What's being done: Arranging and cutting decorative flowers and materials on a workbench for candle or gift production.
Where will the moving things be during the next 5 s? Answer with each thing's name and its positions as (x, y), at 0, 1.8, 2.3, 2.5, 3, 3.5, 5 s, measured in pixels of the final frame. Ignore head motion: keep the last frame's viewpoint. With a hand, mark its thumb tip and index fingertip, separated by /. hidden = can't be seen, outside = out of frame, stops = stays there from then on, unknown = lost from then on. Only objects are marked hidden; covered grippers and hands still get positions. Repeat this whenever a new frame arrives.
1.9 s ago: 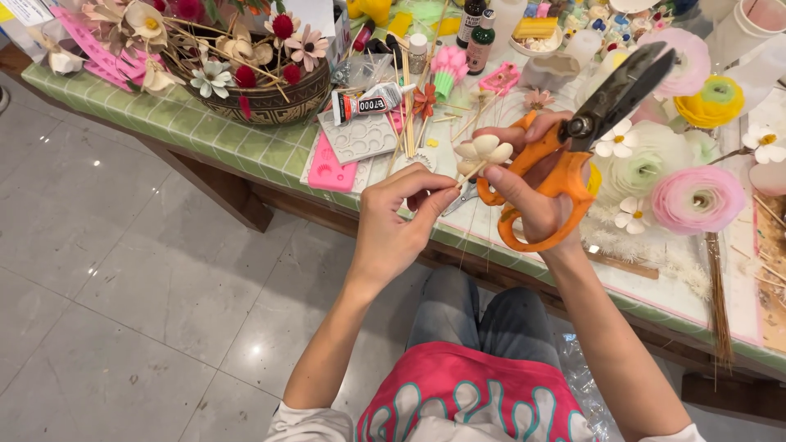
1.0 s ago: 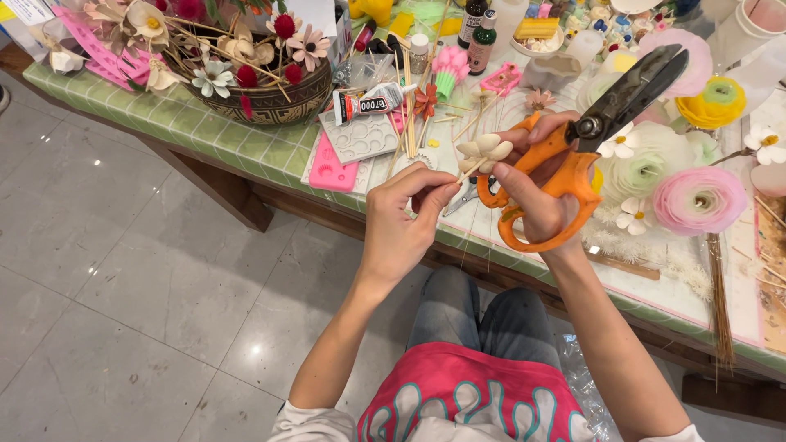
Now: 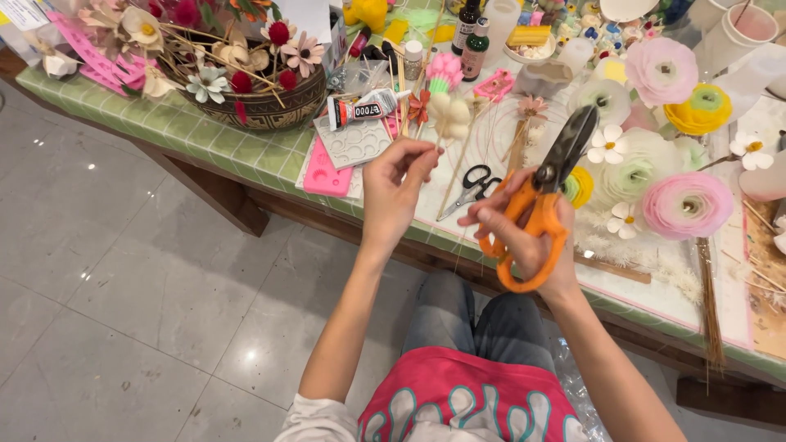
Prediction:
orange-handled scissors: (540, 199) outside outside outside outside outside outside
left hand: (436, 153)/(439, 148) (561, 125)/(571, 112) (543, 140)/(541, 127) (542, 141)/(532, 111) (558, 142)/(558, 114) (558, 148)/(557, 118) (557, 153)/(557, 139)
right hand: (486, 210)/(508, 191) outside outside outside outside outside (775, 209)/outside

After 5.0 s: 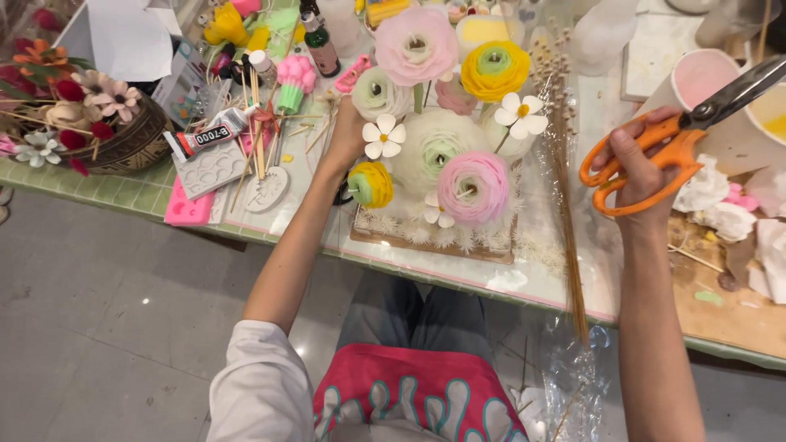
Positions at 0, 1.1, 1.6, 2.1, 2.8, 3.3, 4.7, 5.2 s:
orange-handled scissors: (673, 135) hidden hidden (647, 237) (706, 295) (653, 284) (562, 307) (548, 303)
thin dried flower sprig: hidden hidden hidden hidden hidden (330, 104) (502, 297) (479, 282)
left hand: (397, 120)/(394, 104) (411, 98)/(405, 90) (368, 88)/(367, 75) (298, 153)/(297, 148) (346, 120)/(331, 112) (335, 115)/(330, 122) (494, 300)/(499, 288) (466, 274)/(472, 266)

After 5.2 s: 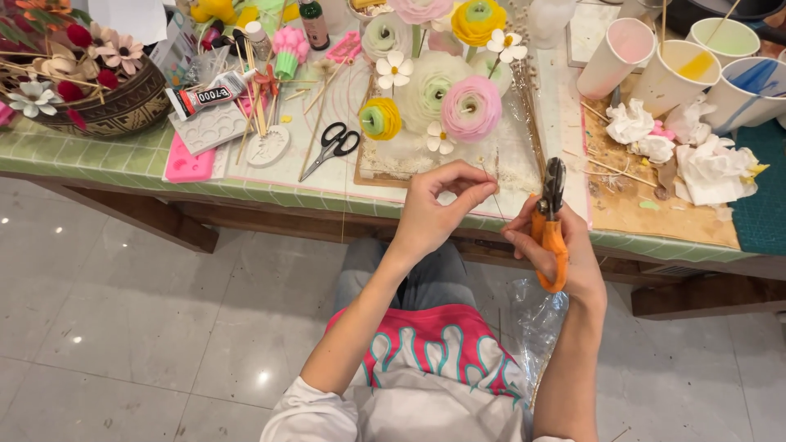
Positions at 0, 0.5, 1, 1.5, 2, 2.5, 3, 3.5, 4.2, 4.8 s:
orange-handled scissors: (551, 223) (506, 246) (510, 234) (541, 229) stops
thin dried flower sprig: (499, 196) (477, 155) (468, 146) (410, 138) (417, 130) (419, 131) (408, 133) (413, 135) (413, 135) hidden
left hand: (488, 189)/(491, 184) (472, 154)/(472, 151) (481, 160)/(480, 156) (405, 147)/(403, 142) (414, 138)/(411, 133) (415, 138)/(413, 134) (408, 147)/(405, 139) stops
right hand: (508, 233)/(523, 213) (545, 250)/(471, 252) (554, 220)/(485, 244) (592, 216)/(514, 231) (587, 219)/(512, 235) (584, 220)/(511, 236) (584, 219)/(513, 233) (578, 219)/(511, 233) (577, 216)/(512, 232) (578, 213)/(515, 229)

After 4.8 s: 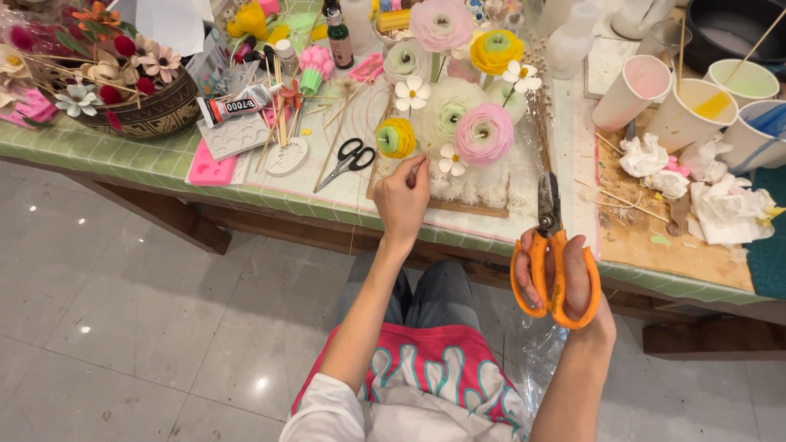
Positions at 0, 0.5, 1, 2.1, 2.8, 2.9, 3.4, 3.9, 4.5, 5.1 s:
orange-handled scissors: (551, 249) (571, 239) (544, 236) (472, 258) (479, 253) (482, 252) (618, 214) (635, 222) stops
thin dried flower sprig: hidden hidden hidden (446, 174) (454, 173) (456, 174) (417, 169) (496, 196) (533, 159) (487, 143)
left hand: (425, 162)/(423, 158) (324, 144)/(323, 142) (365, 105)/(360, 102) (444, 185)/(447, 179) (453, 185)/(455, 179) (455, 185)/(457, 178) (416, 174)/(413, 171) (500, 208)/(499, 210) (498, 196)/(500, 178) (375, 186)/(378, 176)
right hand: (588, 236)/(526, 249) (605, 225)/(541, 232) (573, 222)/(521, 228) (501, 253)/(445, 261) (504, 244)/(455, 259) (502, 241)/(457, 260) (586, 219)/(642, 206) (522, 220)/(514, 196) (540, 170)/(538, 155) (491, 151)/(489, 147)

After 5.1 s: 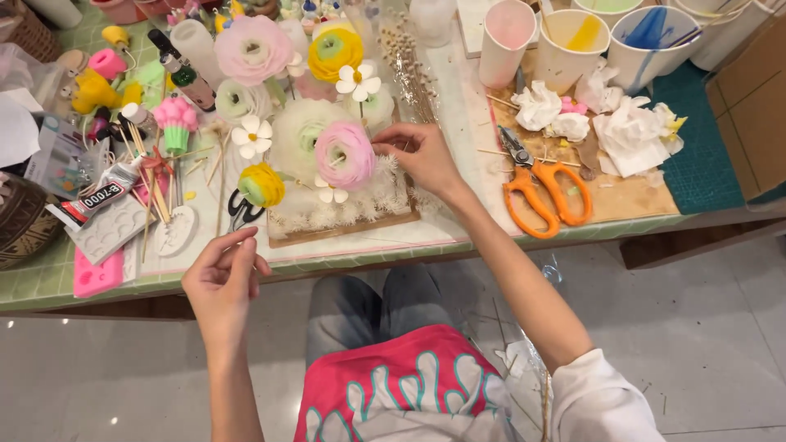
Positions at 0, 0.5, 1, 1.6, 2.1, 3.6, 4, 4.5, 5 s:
orange-handled scissors: (537, 180) (537, 180) (537, 180) (537, 180) (537, 180) (537, 180) (526, 178) (535, 155) (472, 152)
left hand: (252, 241)/(255, 228) (267, 239)/(271, 228) (271, 240)/(276, 230) (270, 244)/(274, 234) (264, 248)/(270, 236) (171, 232)/(180, 221) (184, 223)/(192, 211) (198, 233)/(206, 222) (229, 221)/(234, 213)
right hand: (378, 150)/(375, 145) (379, 150)/(378, 144) (381, 153)/(378, 146) (381, 153)/(376, 145) (384, 149)/(377, 141) (477, 162)/(482, 155) (539, 189)/(545, 157) (536, 179)/(557, 132) (455, 171)/(484, 138)

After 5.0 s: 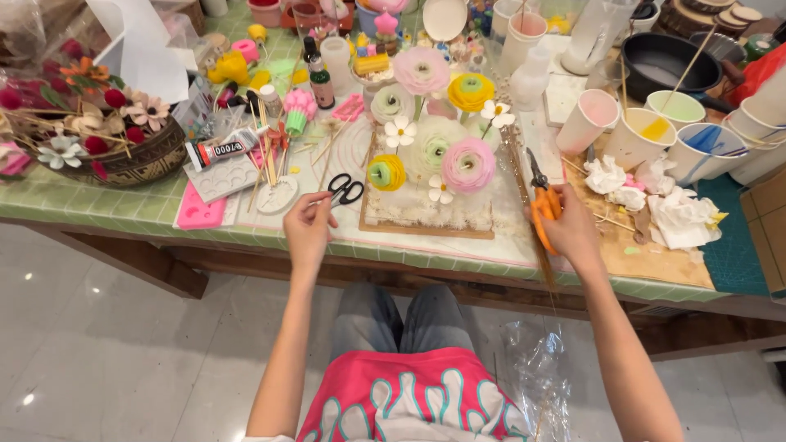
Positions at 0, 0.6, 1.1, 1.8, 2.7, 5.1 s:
left hand: (329, 201)/(333, 196) (337, 208)/(341, 206) (463, 266)/(476, 243) (331, 298)/(332, 291) (111, 153)/(116, 146) (52, 104)/(47, 103)
right hand: (526, 212)/(554, 192) (524, 218)/(541, 195) (532, 215)/(545, 194) (523, 220)/(542, 204) (523, 219)/(544, 200) unknown

